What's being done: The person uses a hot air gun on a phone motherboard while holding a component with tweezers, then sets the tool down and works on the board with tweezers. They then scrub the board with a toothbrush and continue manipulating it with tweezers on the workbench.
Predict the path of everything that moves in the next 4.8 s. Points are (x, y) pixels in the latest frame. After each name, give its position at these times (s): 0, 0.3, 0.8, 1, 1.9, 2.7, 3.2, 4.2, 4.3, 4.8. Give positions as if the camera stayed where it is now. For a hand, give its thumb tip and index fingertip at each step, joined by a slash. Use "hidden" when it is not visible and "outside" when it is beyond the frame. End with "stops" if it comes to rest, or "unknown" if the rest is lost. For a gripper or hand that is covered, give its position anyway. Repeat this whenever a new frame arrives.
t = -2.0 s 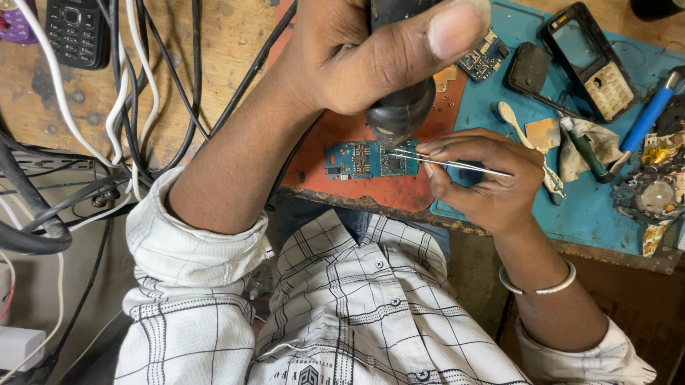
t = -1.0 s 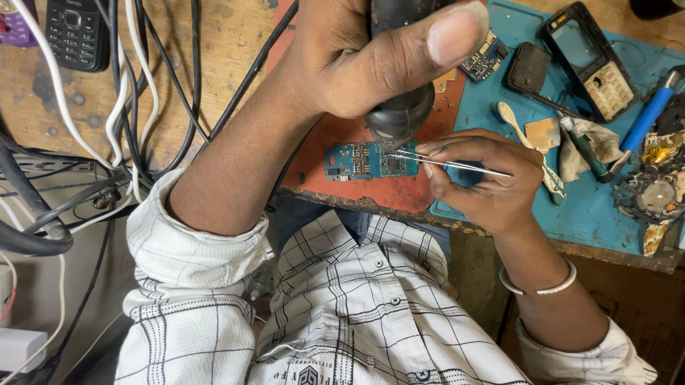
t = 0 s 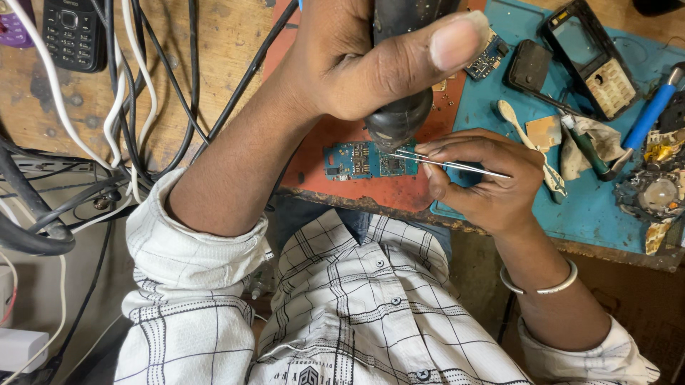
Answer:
black hot air gun: (402, 64) (403, 64) hidden hidden hidden hidden hidden (370, 65) stops

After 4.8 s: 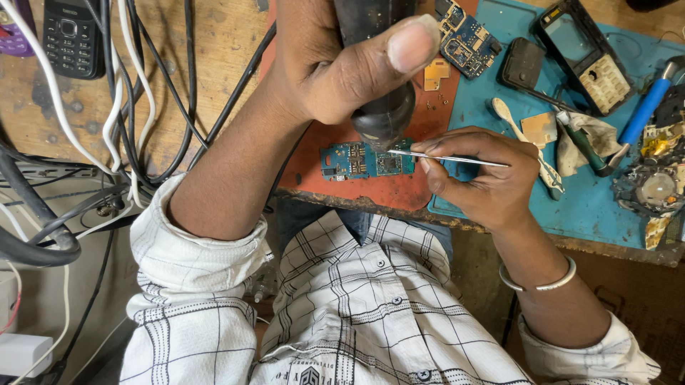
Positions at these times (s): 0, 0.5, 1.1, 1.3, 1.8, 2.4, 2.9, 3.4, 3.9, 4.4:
black hot air gun: (380, 64) (380, 64) (372, 61) (371, 61) (370, 60) (370, 58) (368, 56) (365, 54) (256, 173) (138, 136)
curved metal tweezers: (448, 158) (448, 158) (445, 158) (444, 158) (442, 156) (440, 154) (439, 152) (436, 151) (432, 147) (428, 145)
left hand: (414, 44)/(403, 41) (417, 42)/(403, 44) (402, 36)/(397, 41) (405, 28)/(392, 39) (406, 27)/(395, 38) (404, 22)/(392, 40) (403, 23)/(393, 37) (388, 25)/(376, 38) (100, 209)/(87, 195) (162, 224)/(114, 253)
right hand: (425, 161)/(434, 147) (424, 160)/(433, 146) (423, 159)/(430, 145) (421, 159)/(429, 145) (418, 157)/(427, 144) (417, 155)/(425, 143) (416, 154)/(424, 141) (414, 154)/(422, 141) (412, 149)/(418, 137) (408, 147)/(413, 136)

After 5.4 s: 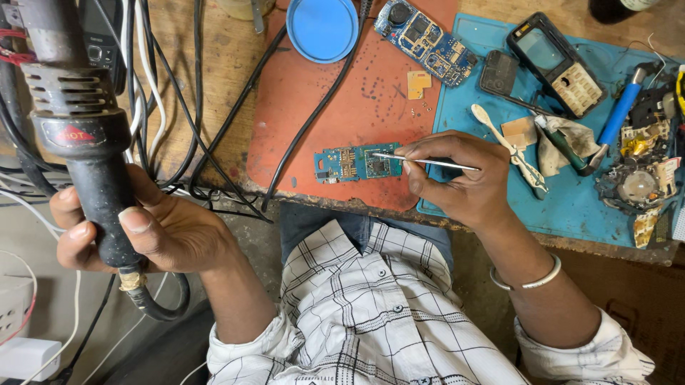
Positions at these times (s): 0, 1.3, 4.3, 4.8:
curved metal tweezers: (427, 161) (425, 160) (404, 160) (402, 164)
right hand: (407, 166)/(411, 153) (404, 165)/(409, 153) (384, 167)/(392, 152) (382, 170)/(390, 154)

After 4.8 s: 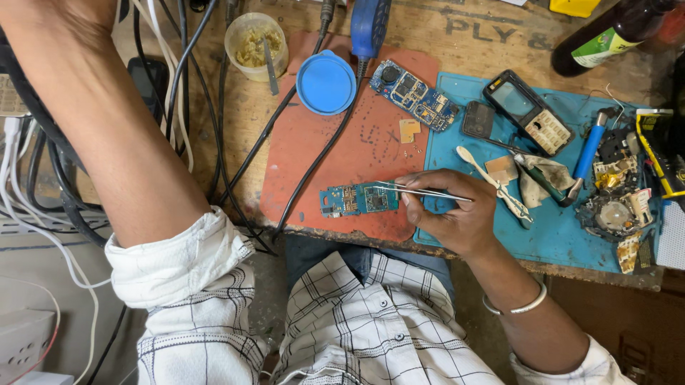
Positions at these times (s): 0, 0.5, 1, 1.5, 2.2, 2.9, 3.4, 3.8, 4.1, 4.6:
curved metal tweezers: (423, 191) (432, 208) (452, 191) (417, 209) (432, 234) (423, 249) (453, 232) (445, 218) (410, 177) (364, 191)
teal phone motherboard: (360, 200) (360, 200) (352, 199) (339, 204) (349, 199) (332, 203) (355, 208) (356, 208) (355, 209) (351, 222)
right hand: (406, 197)/(412, 183) (411, 205)/(423, 194) (436, 192)/(445, 182) (403, 203)/(411, 182) (412, 230)/(427, 209) (402, 241)/(416, 225) (421, 222)/(431, 214) (412, 221)/(431, 203) (413, 203)/(422, 173) (425, 200)/(435, 181)

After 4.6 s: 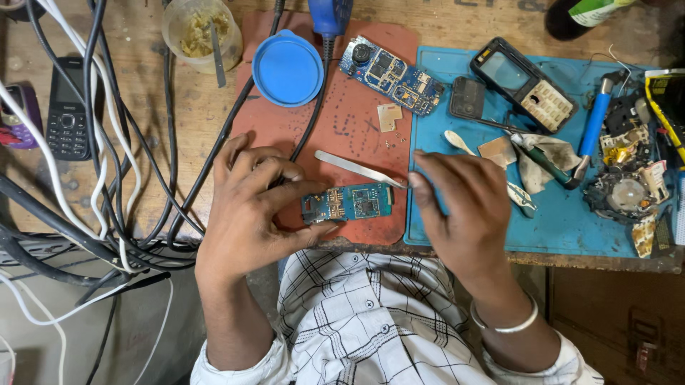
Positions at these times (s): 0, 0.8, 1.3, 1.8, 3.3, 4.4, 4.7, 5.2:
teal phone motherboard: (347, 203) (342, 206) (340, 207) (337, 211) (330, 214) (331, 217) (329, 214) (327, 213)
white and green toothbrush: (499, 180) (398, 237) (378, 245) (385, 225) (379, 247) (429, 171) (394, 229) (377, 246)
left hand: (333, 233)/(323, 187) (329, 233)/(320, 190) (325, 233)/(315, 191) (322, 238)/(313, 195) (316, 243)/(304, 197) (315, 244)/(303, 200) (315, 242)/(303, 198) (310, 242)/(298, 197)
right hand: (415, 175)/(423, 155) (401, 259)/(402, 241) (367, 260)/(368, 230) (379, 259)/(379, 234) (398, 254)/(396, 233) (441, 188)/(438, 164) (391, 241)/(400, 227) (376, 259)/(383, 245)

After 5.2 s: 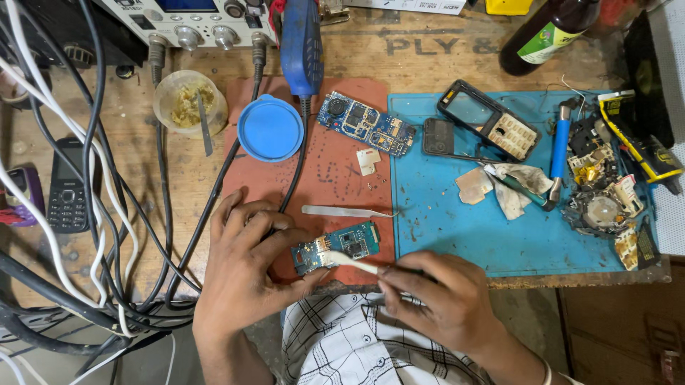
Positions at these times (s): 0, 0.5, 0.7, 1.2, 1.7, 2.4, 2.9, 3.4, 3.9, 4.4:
curved metal tweezers: (346, 212) (346, 212) (346, 212) (346, 212) (346, 212) (346, 212) (346, 212) (346, 212) (346, 212) (318, 212)
teal phone motherboard: (335, 248) (332, 247) (330, 247) (329, 247) (327, 246) (322, 247) (318, 251) (315, 251) stops
white and green toothbrush: (383, 274) (384, 277) (381, 279) (385, 272) (386, 266) (368, 274) (364, 283) (365, 270) (418, 199) (418, 199)
right hand: (383, 286)/(388, 272) (384, 283)/(388, 268) (383, 285)/(386, 269) (382, 280)/(386, 266) (380, 282)/(383, 268) (372, 284)/(377, 271) (368, 293)/(371, 276) (383, 278)/(385, 263) (420, 222)/(427, 206) (356, 233)/(343, 206)

